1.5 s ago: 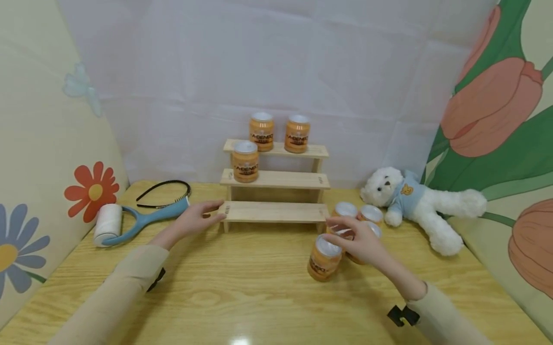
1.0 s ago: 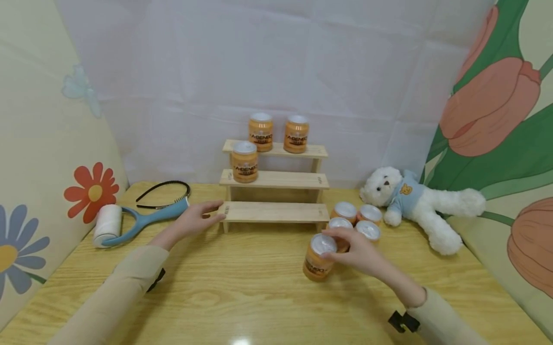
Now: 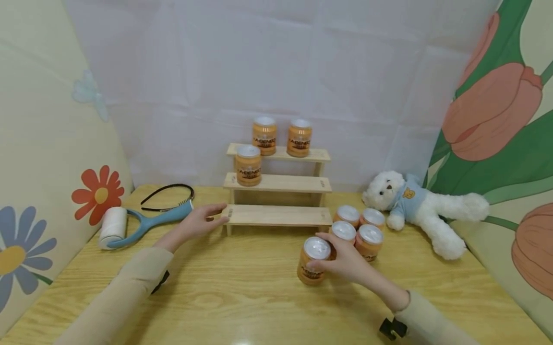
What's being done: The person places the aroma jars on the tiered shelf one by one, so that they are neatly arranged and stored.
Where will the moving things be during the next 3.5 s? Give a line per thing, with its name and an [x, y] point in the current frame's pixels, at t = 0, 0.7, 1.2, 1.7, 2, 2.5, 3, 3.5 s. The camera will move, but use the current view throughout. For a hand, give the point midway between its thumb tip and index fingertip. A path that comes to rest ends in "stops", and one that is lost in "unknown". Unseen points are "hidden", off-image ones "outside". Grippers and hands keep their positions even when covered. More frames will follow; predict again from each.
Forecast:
orange aroma jar with white lid: [314, 261] [310, 261] [312, 241] [304, 212] [297, 196] [291, 181] [285, 175] hidden
right hand: [294, 247] [291, 249] [293, 226] [285, 196] [279, 181] [271, 168] [267, 162] unknown

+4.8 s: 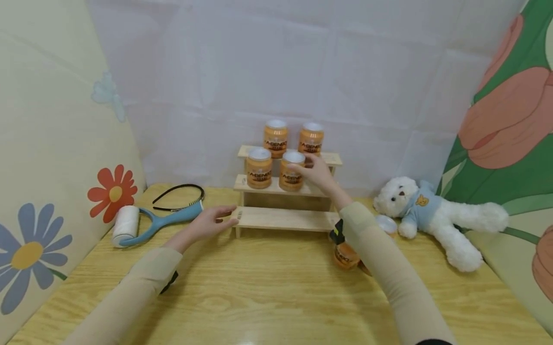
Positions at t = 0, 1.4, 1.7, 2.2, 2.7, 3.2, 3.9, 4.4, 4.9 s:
orange aroma jar with white lid: hidden [377, 252] [377, 252] [377, 252] [377, 254] [378, 256] [378, 257] [387, 253] [388, 235]
right hand: [278, 158] [324, 195] [338, 206] [352, 225] [354, 233] [357, 236] [359, 243] [369, 238] [372, 218]

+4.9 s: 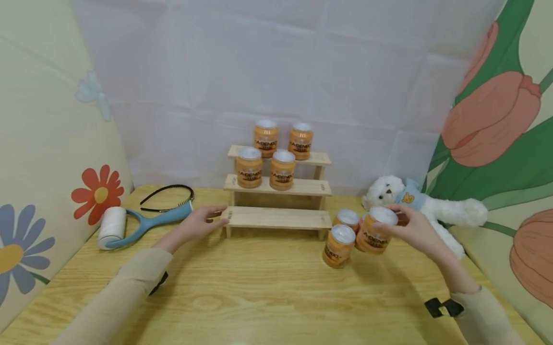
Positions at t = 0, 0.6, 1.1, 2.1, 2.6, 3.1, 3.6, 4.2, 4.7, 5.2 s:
orange aroma jar with white lid: [376, 231] [362, 213] [347, 197] [319, 180] [315, 177] [313, 174] stops
right hand: [360, 215] [345, 198] [329, 181] [303, 165] [300, 164] [295, 163] [294, 163] [298, 165] [309, 177] [318, 197]

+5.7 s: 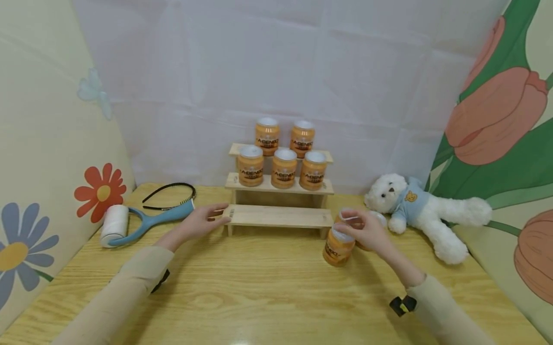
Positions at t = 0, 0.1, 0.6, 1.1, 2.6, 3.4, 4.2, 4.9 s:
orange aroma jar with white lid: [339, 244] [339, 244] [339, 245] [339, 249] [314, 246] [277, 221] [254, 210] [248, 203]
right hand: [320, 219] [321, 222] [319, 227] [321, 233] [295, 233] [259, 209] [234, 198] [229, 192]

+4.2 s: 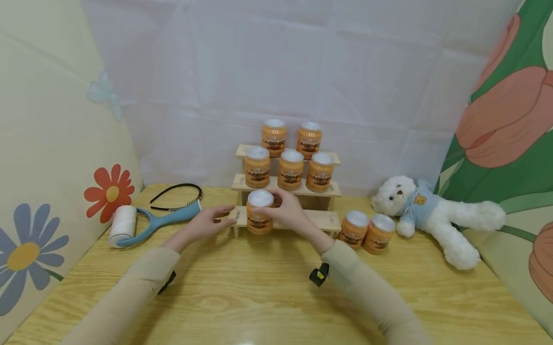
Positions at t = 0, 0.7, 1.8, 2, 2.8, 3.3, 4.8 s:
orange aroma jar with white lid: [260, 212] [254, 205] stops
right hand: [240, 200] [236, 194] [235, 191] [239, 192] [292, 194] [326, 203] [360, 222]

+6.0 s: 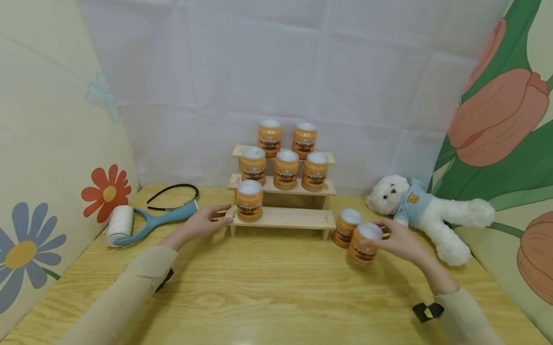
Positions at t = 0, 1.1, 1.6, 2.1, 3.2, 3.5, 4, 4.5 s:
orange aroma jar with white lid: [365, 244] [313, 218] [297, 214] [291, 207] [285, 204] stops
right hand: [346, 230] [294, 204] [279, 200] [274, 195] [269, 191] [269, 191] [272, 191] [293, 193]

